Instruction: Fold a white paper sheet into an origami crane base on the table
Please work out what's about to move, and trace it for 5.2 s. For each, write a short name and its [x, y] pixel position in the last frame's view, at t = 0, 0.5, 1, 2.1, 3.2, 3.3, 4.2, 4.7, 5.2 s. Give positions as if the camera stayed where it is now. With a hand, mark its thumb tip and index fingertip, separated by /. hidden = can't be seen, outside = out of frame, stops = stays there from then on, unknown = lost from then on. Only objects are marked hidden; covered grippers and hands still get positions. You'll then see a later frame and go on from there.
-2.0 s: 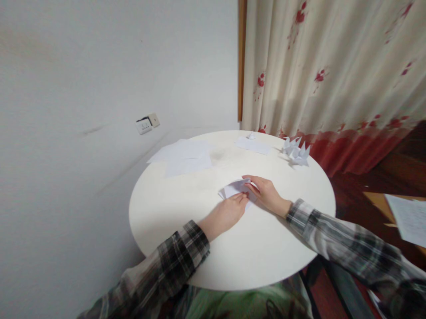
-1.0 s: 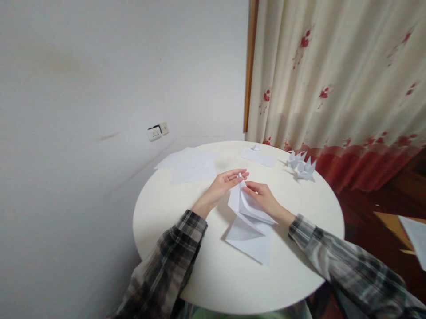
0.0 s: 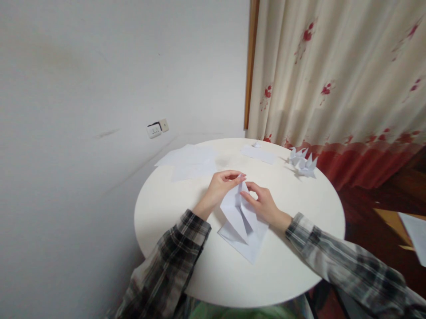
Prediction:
partly folded white origami paper: [242, 222] [241, 222] [240, 222] [242, 234] [237, 230] stops
left hand: [246, 178]/[244, 177] [243, 174]/[244, 175] [241, 174]/[243, 175] [238, 175]/[241, 178] [244, 182]/[240, 188] [244, 182]/[240, 188] [241, 178]/[244, 178] [239, 176]/[242, 176] [238, 176]/[241, 177]
right hand: [241, 193]/[238, 187] [245, 189]/[237, 185] [243, 188]/[236, 185] [241, 191]/[241, 197] [241, 190]/[238, 195] stops

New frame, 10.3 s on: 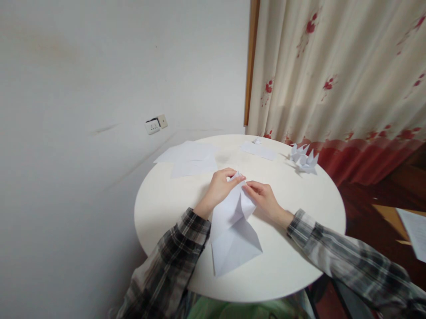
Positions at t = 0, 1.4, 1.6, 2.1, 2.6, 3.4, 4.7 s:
partly folded white origami paper: [234, 224] [235, 212] [235, 212] [234, 218] [233, 216] [235, 210] [243, 207]
left hand: [245, 177]/[244, 182] [246, 176]/[244, 180] [246, 176]/[244, 179] [242, 176]/[236, 184] [243, 176]/[234, 186] [244, 185]/[236, 189] [247, 231]/[249, 229]
right hand: [243, 188]/[239, 191] [242, 191]/[241, 192] [242, 191]/[242, 194] [241, 197]/[241, 197] [240, 200]/[240, 197] [244, 190]/[240, 193] [251, 199]/[246, 199]

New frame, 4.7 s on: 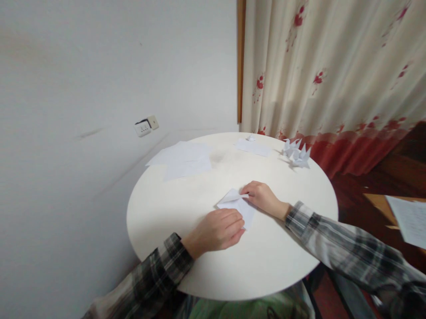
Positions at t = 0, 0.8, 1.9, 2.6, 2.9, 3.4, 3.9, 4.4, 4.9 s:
partly folded white origami paper: [237, 205] [238, 199] [237, 198] [237, 197] [237, 197] [242, 195] [244, 202] stops
left hand: [241, 229]/[243, 227] [242, 224]/[246, 214] [239, 220]/[245, 214] [239, 218]/[244, 215] [231, 207]/[221, 186] [234, 198]/[235, 189] [234, 195]/[237, 193] [228, 202]/[232, 200] [231, 215]/[236, 205]
right hand: [245, 196]/[241, 196] [242, 192]/[244, 196] [241, 190]/[249, 197] [240, 197]/[241, 197] [246, 192]/[243, 190] [250, 188]/[248, 179] [237, 188]/[229, 181] [236, 193]/[236, 195] [238, 201]/[240, 202]

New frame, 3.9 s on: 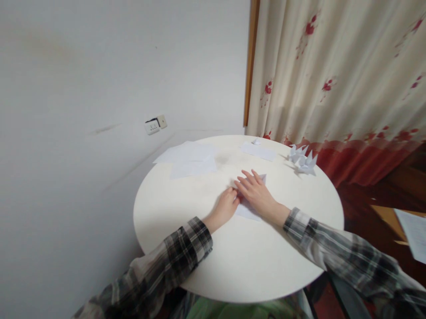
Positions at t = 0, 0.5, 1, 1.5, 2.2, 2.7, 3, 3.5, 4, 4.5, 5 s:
partly folded white origami paper: [248, 206] [249, 205] [249, 207] [251, 205] [251, 189] [252, 192] stops
left hand: [238, 198]/[242, 196] [233, 204]/[237, 203] [236, 217]/[240, 207] [240, 224]/[247, 216] [247, 231]/[251, 214] [249, 228]/[254, 214] [248, 229]/[254, 215] [247, 232]/[252, 210] stops
right hand: [242, 191]/[235, 184] [241, 196]/[241, 198] [243, 204]/[244, 205] [251, 196]/[250, 199] [245, 197]/[246, 200] [250, 196]/[252, 200] [251, 197]/[254, 199] stops

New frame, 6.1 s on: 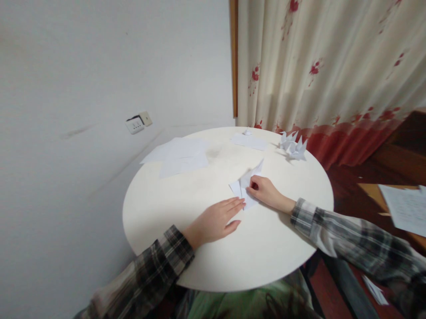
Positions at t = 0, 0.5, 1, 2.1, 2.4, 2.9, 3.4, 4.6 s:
left hand: [240, 223]/[248, 207] [239, 222]/[248, 209] [239, 222]/[247, 209] [238, 222]/[246, 206] [239, 221]/[247, 210] [242, 226]/[251, 217] [241, 227]/[250, 218] [243, 227]/[254, 214]

